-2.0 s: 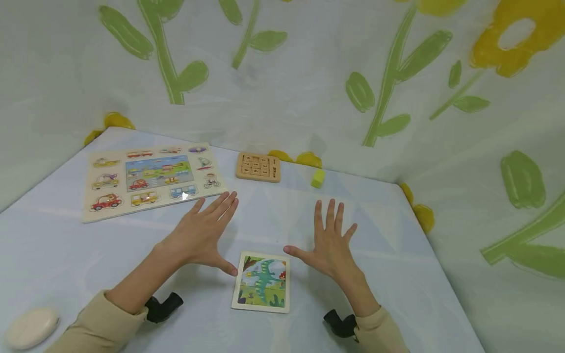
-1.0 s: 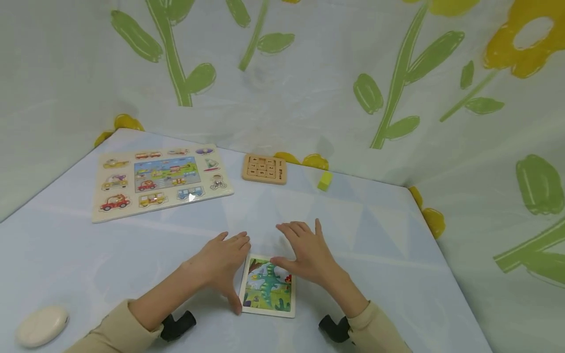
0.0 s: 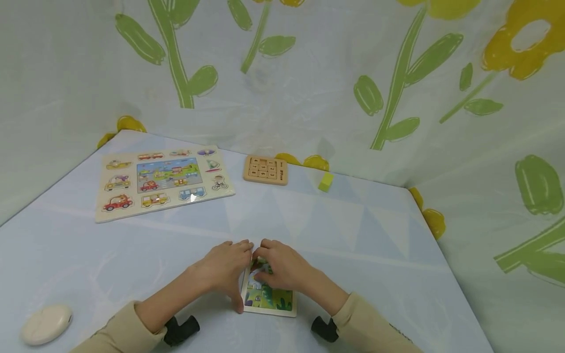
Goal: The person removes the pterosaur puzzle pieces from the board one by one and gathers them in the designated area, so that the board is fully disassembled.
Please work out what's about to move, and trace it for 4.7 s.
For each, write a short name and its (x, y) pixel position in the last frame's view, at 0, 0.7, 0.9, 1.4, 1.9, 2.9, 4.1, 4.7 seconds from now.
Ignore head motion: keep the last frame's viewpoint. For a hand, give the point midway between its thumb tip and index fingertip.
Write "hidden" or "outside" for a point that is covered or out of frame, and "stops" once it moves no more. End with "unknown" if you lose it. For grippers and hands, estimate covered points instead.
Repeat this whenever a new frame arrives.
puzzle piece with brown tree branch: (260, 265) (260, 265) (260, 265) (259, 265) (261, 264) (274, 259) (305, 265) (305, 265)
right hand: (251, 272) (250, 272) (250, 272) (249, 271) (248, 270) (265, 264) (299, 269) (297, 269)

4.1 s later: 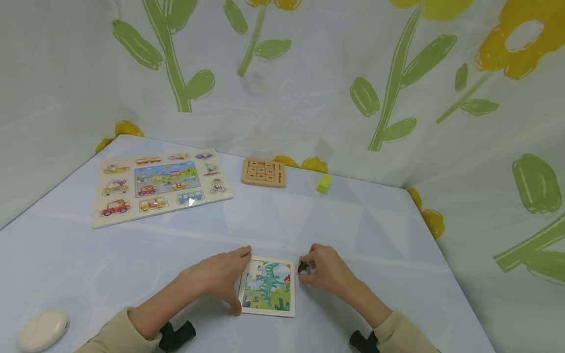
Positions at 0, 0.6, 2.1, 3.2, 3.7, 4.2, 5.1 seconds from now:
puzzle piece with teal pterosaur head: (270, 270) (270, 270) (270, 270) (270, 267) (272, 262) (290, 258) (321, 265)
right hand: (298, 271) (296, 271) (260, 275) (263, 273) (263, 267) (283, 264) (316, 271)

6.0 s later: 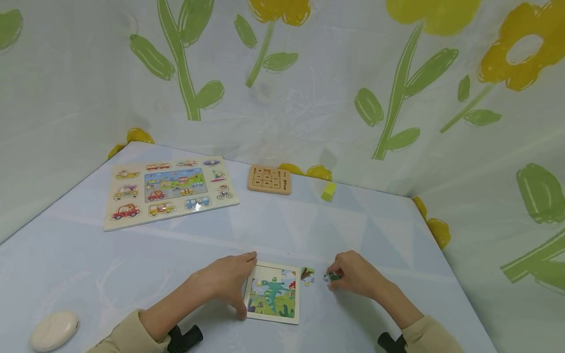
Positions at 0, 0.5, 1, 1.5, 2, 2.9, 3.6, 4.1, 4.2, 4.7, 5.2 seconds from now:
right hand: (327, 283) (327, 286) (326, 286) (321, 286) (330, 286) (296, 283) (283, 285) stops

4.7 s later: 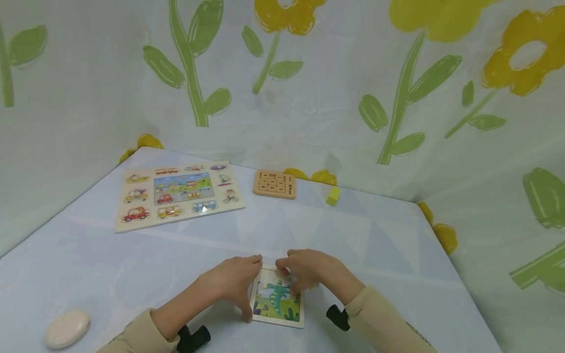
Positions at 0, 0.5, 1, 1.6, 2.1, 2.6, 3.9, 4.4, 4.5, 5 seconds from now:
puzzle piece with clouds and red tip: (291, 278) (295, 279) (292, 281) (320, 271) (336, 275) (353, 282) (360, 286) (363, 291) stops
right hand: (287, 288) (288, 285) (289, 285) (315, 278) (334, 283) (348, 288) (356, 295) (350, 286) (345, 282) (312, 277)

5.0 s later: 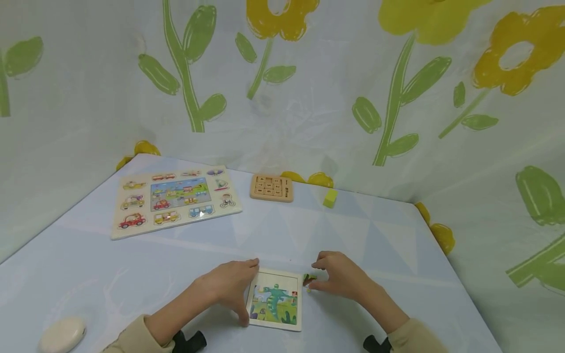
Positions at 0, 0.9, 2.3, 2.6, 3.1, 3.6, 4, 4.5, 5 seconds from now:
pale blue puzzle piece: (261, 295) (261, 295) (262, 294) (269, 284) (296, 285) (313, 295) (315, 306) (313, 308) (311, 310)
right hand: (308, 280) (258, 302) (254, 301) (258, 289) (285, 294) (301, 302) (303, 313) stops

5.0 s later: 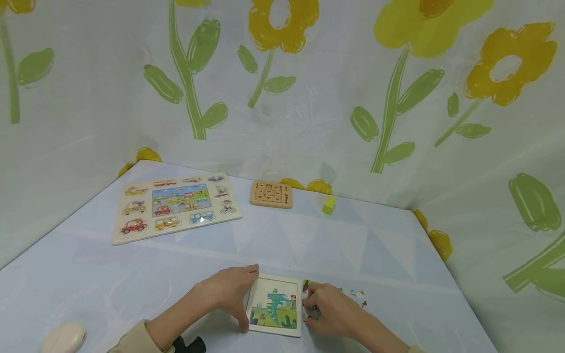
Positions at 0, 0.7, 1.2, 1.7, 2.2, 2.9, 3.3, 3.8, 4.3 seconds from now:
puzzle piece with teal pterosaur body: (275, 301) (275, 301) (275, 301) (275, 301) (276, 299) (278, 292) (291, 289) (313, 294) (325, 306)
right hand: (302, 318) (292, 306) (269, 305) (266, 310) (267, 307) (271, 298) (284, 293) (307, 302) (318, 312)

